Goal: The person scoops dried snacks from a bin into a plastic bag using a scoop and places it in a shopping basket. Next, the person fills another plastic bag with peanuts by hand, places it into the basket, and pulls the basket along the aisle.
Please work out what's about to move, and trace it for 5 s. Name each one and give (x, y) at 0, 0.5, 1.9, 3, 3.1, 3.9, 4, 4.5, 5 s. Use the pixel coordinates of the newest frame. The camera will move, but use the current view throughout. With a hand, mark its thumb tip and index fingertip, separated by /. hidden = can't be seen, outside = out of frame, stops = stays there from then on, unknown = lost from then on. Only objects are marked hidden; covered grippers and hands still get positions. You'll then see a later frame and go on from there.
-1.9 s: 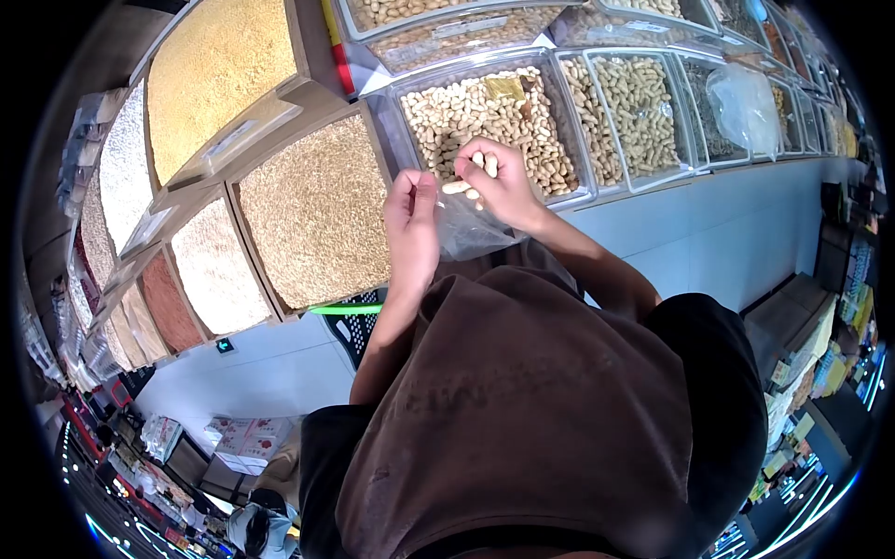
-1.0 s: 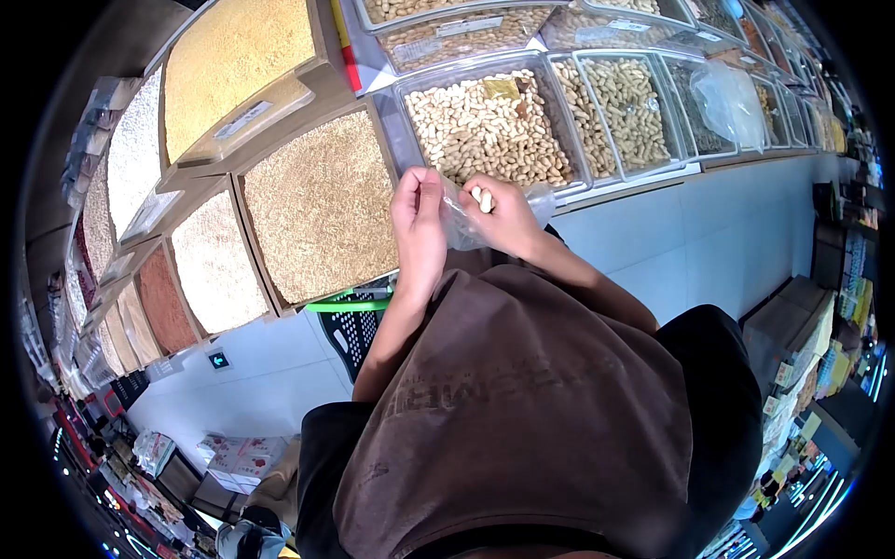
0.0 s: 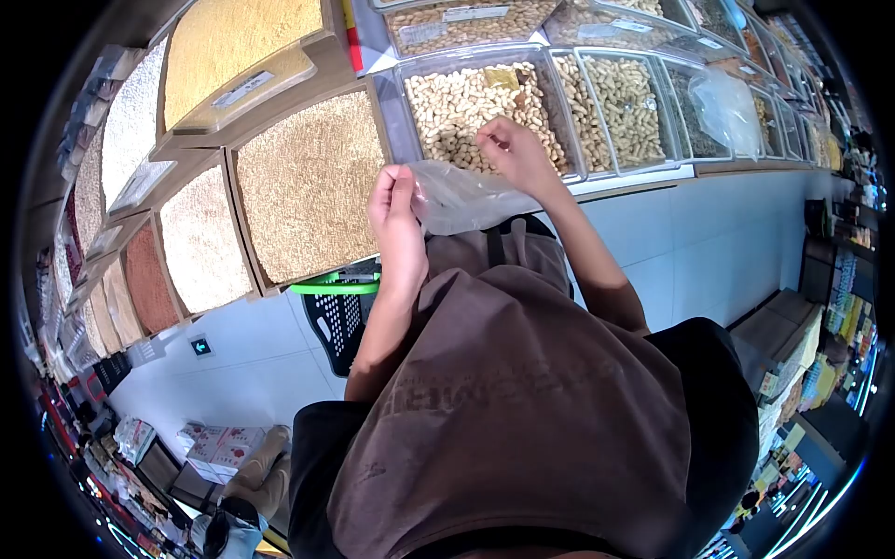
clear plastic bag of peanuts: (464, 198) (478, 198) (488, 233) (649, 342) (636, 337) (484, 339) (453, 351) (408, 390) (439, 361)
left hand: (403, 168)/(417, 186) (431, 160)/(442, 179) (472, 220)/(480, 241) (808, 395)/(796, 392) (811, 352)/(798, 353) (544, 432)/(543, 430) (490, 442)/(490, 441) (404, 455)/(411, 453) (430, 406)/(432, 413)
right hand: (477, 148)/(481, 137) (479, 151)/(496, 138) (453, 255)/(449, 257) (610, 257)/(597, 247) (611, 259)/(598, 250) (486, 376)/(477, 365) (474, 403)/(467, 391) (424, 428)/(394, 423) (436, 357)/(436, 356)

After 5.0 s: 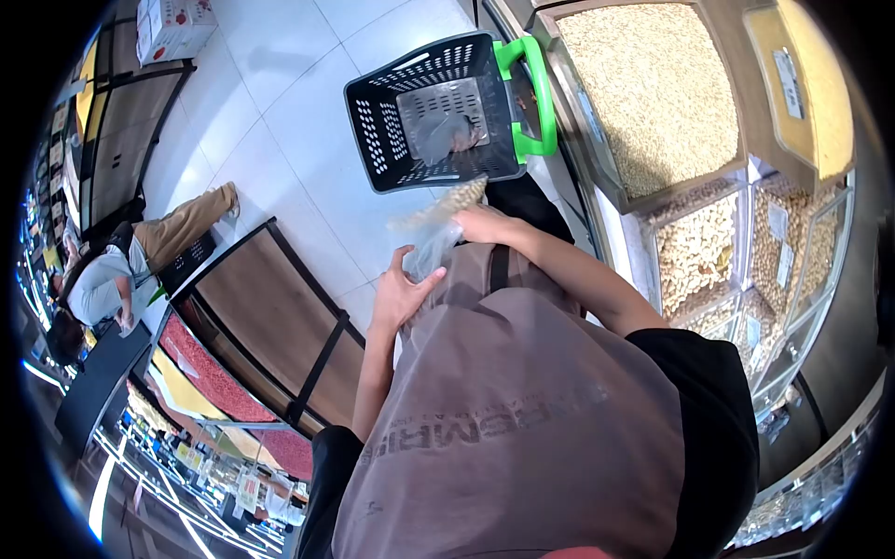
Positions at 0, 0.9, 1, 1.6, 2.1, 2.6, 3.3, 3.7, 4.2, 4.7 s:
clear plastic bag of peanuts: (436, 224) (471, 156) (473, 164) (465, 142) (471, 116) (474, 128) (474, 128) (474, 128) hidden hidden
black shopping basket with green handle: (436, 115) (436, 115) (436, 115) (436, 115) (436, 115) (436, 115) (436, 115) (436, 115) (439, 118) (442, 150)
left hand: (432, 264)/(412, 263) (459, 201)/(455, 202) (468, 195)/(464, 196) (465, 153)/(465, 159) (471, 145)/(471, 150) (394, 144)/(393, 150) (422, 228)/(420, 221) (407, 266)/(408, 254) (570, 144)/(557, 138) (538, 212)/(532, 213)
right hand: (464, 231)/(460, 228) (486, 175)/(488, 178) (494, 176)/(496, 180) (480, 131)/(483, 133) (469, 127)/(476, 122) (472, 158)/(477, 158) (458, 276)/(467, 269) (518, 315)/(514, 316) (503, 368)/(500, 368) (528, 367)/(527, 368)

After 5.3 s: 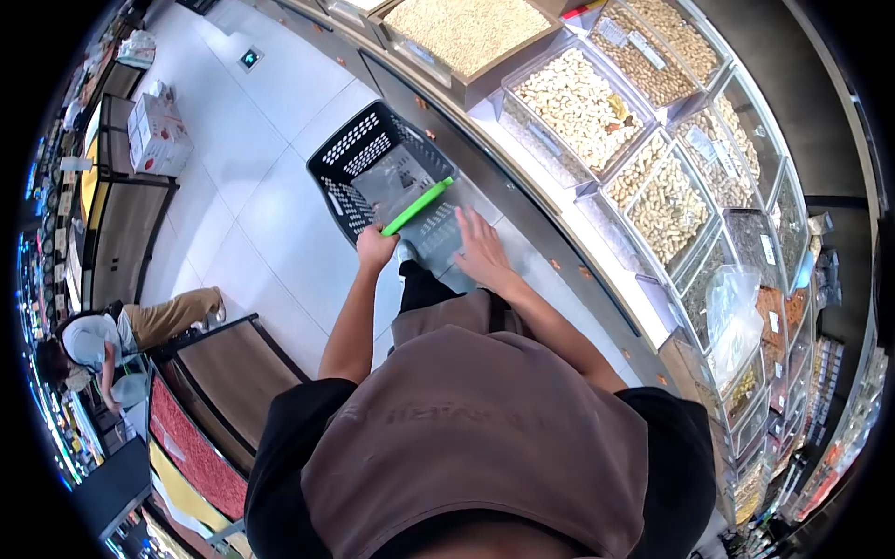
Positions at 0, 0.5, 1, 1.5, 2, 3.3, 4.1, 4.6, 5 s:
clear plastic bag of peanuts: (406, 198) (418, 221) (400, 207) (394, 199) (399, 211) (430, 239) (450, 267) (468, 291) (469, 301)
black shopping basket with green handle: (380, 177) (394, 193) (371, 176) (370, 165) (385, 186) (424, 219) (450, 271) (468, 298) (478, 310)
left hand: (396, 237)/(389, 234) (418, 273)/(409, 273) (387, 245)/(379, 244) (364, 235)/(360, 234) (401, 276)/(396, 270) (441, 302)/(437, 294) (483, 374)/(478, 370) (484, 391)/(476, 387) (498, 404)/(492, 400)
right hand: (459, 251)/(463, 214) (441, 251)/(444, 246) (409, 220)/(413, 215) (392, 217)/(397, 211) (425, 260)/(429, 251) (475, 286)/(476, 278) (515, 366)/(519, 359) (516, 391)/(519, 382) (534, 407)/(534, 401)

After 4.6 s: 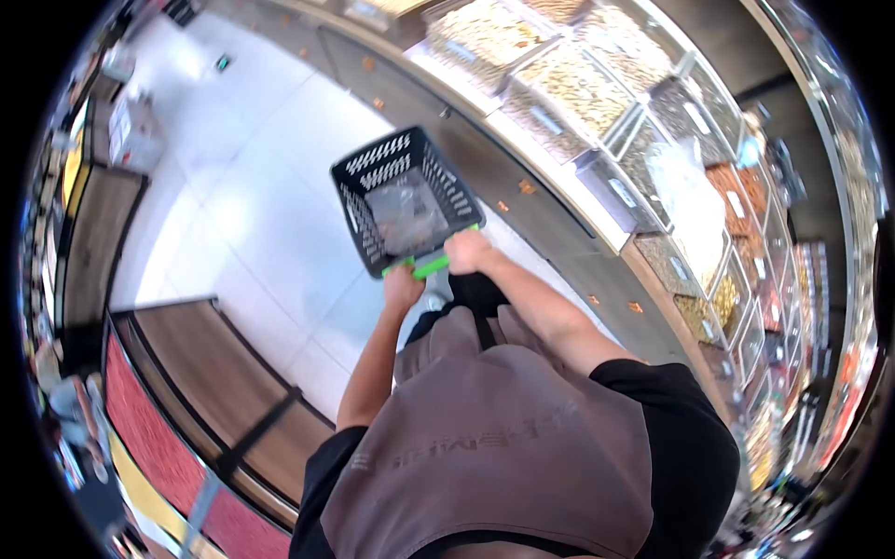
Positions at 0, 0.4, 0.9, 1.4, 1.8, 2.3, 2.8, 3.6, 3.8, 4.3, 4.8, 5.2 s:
clear plastic bag of peanuts: (415, 229) (438, 232) (460, 222) (464, 230) (467, 232) (459, 236) (424, 239) (381, 212) (376, 212) (358, 212) (365, 194) (383, 156)
black shopping basket with green handle: (407, 203) (428, 209) (443, 199) (442, 209) (446, 208) (439, 212) (408, 215) (379, 182) (380, 182) (363, 180) (362, 167) (371, 140)
left hand: (423, 275)/(415, 274) (443, 298)/(436, 295) (454, 287)/(445, 289) (486, 282)/(474, 284) (479, 288)/(467, 284) (480, 286)/(472, 286) (463, 277)/(457, 280) (392, 263)/(389, 262) (380, 261)/(377, 258) (387, 259)/(385, 257) (391, 236)/(387, 237) (395, 212)/(388, 217)
right hand: (456, 263)/(460, 257) (481, 286)/(481, 281) (491, 263)/(487, 258) (509, 263)/(504, 257) (509, 262)/(504, 256) (504, 262)/(500, 255) (486, 254)/(488, 246) (418, 253)/(426, 247) (407, 256)/(415, 251) (412, 248)/(422, 241) (416, 221)/(426, 214) (420, 192)/(424, 189)

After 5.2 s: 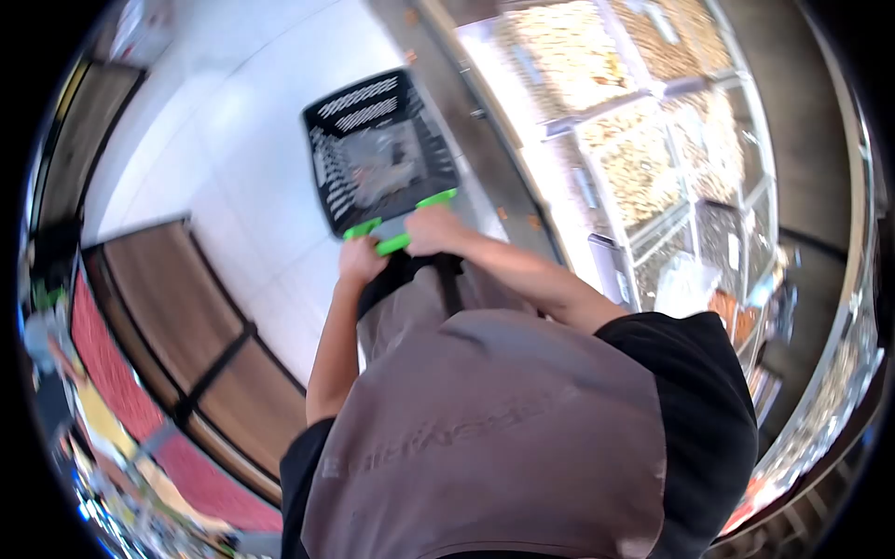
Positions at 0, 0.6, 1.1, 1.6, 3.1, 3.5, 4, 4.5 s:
clear plastic bag of peanuts: (387, 179) (390, 132) (333, 94) (324, 49) outside outside outside (239, 24)
black shopping basket with green handle: (379, 154) (378, 98) (330, 66) (321, 32) outside outside outside (251, 7)
left hand: (385, 250)/(377, 251) (361, 194)/(352, 193) (345, 141)/(338, 143) (338, 110)/(332, 115) (270, 25)/(268, 27) (270, 2)/(266, 7) (267, 10)/(266, 15) (217, 78)/(220, 78)
right hand: (418, 244)/(423, 238) (395, 185)/(396, 179) (374, 124)/(383, 119) (364, 89)/(373, 87) (296, 6)/(303, 6) outside outside (233, 66)/(236, 60)

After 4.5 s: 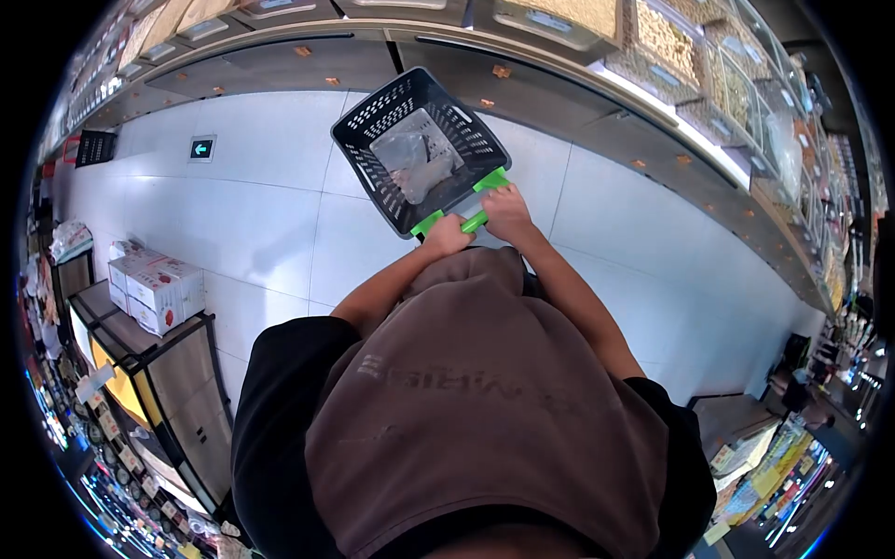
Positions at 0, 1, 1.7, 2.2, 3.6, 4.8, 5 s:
clear plastic bag of peanuts: (427, 176) (543, 193) (638, 188) (696, 188) (770, 254) (794, 281) (796, 282)
black shopping basket with green handle: (420, 151) (569, 184) (661, 190) (713, 199) (776, 263) (798, 286) (799, 287)
left hand: (472, 236)/(464, 235) (502, 244)/(500, 242) (600, 176)/(601, 172) (681, 174)/(681, 176) (768, 247)/(765, 245) (792, 276)/(791, 274) (794, 280)/(793, 277)
right hand: (490, 214)/(489, 208) (513, 267)/(521, 267) (607, 201)/(604, 207) (676, 193)/(673, 203) (763, 260)/(759, 265) (791, 288)/(788, 291) (792, 290)/(789, 294)

